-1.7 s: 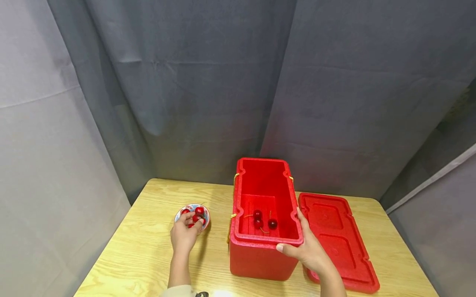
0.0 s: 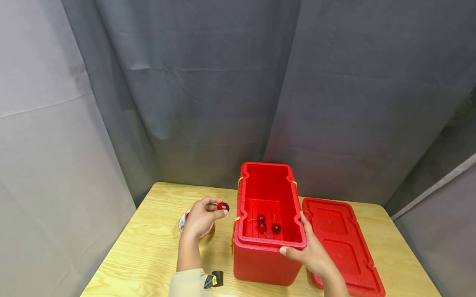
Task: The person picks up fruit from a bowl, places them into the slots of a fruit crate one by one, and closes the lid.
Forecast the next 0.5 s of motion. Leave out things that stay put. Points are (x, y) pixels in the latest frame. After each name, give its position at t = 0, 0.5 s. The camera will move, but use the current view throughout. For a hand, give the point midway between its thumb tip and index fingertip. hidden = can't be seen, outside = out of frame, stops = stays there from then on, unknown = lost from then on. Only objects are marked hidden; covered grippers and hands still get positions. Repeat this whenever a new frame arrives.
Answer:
dark red cherry: (223, 207) (233, 197)
left hand: (232, 206) (242, 196)

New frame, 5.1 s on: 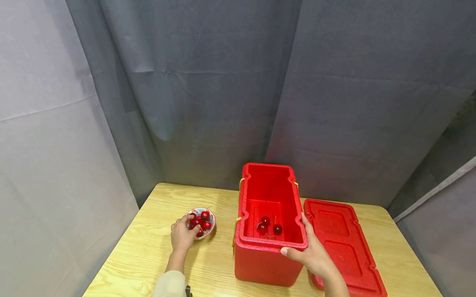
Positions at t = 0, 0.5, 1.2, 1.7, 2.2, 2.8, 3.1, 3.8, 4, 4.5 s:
bright red cherry: hidden hidden (191, 223) (190, 225) (188, 231) (195, 229) (197, 222) (203, 217) (207, 218) (225, 202)
left hand: (205, 219) (207, 219) (206, 218) (201, 222) (196, 227) (205, 225) (206, 219) (211, 215) (215, 217) (234, 202)

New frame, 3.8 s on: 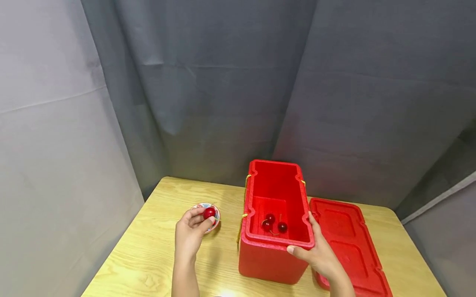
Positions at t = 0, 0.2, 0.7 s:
bright red cherry: (209, 213) (214, 214) (232, 198)
left hand: (217, 211) (221, 213) (240, 198)

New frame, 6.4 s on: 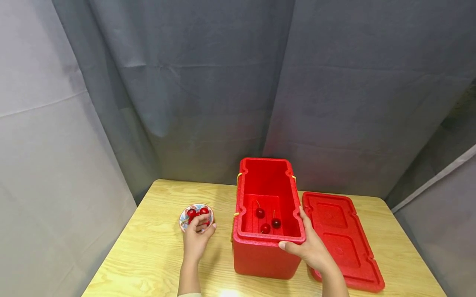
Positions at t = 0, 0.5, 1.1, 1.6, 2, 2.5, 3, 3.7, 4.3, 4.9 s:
dark red cherry: (191, 213) (191, 213) (191, 213) (191, 213) (192, 213) (192, 213) (192, 213) (191, 212) (186, 216) (188, 226)
left hand: (221, 218) (204, 214) (199, 211) (199, 210) (199, 209) (200, 209) (201, 210) (200, 209) (194, 213) (197, 223)

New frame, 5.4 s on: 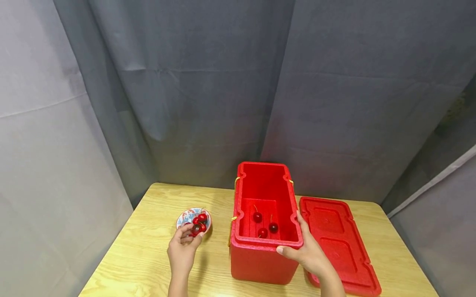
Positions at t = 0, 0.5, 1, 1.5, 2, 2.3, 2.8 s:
dark red cherry: (196, 229) (203, 225) (208, 218) (209, 208) (208, 199) (209, 190) (217, 178)
left hand: (206, 227) (212, 223) (218, 215) (218, 208) (215, 199) (216, 189) (225, 178)

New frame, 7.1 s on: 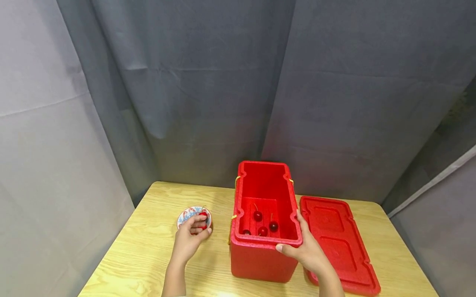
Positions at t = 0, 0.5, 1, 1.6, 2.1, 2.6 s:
left hand: (216, 221) (208, 221) (207, 216) (209, 215) stops

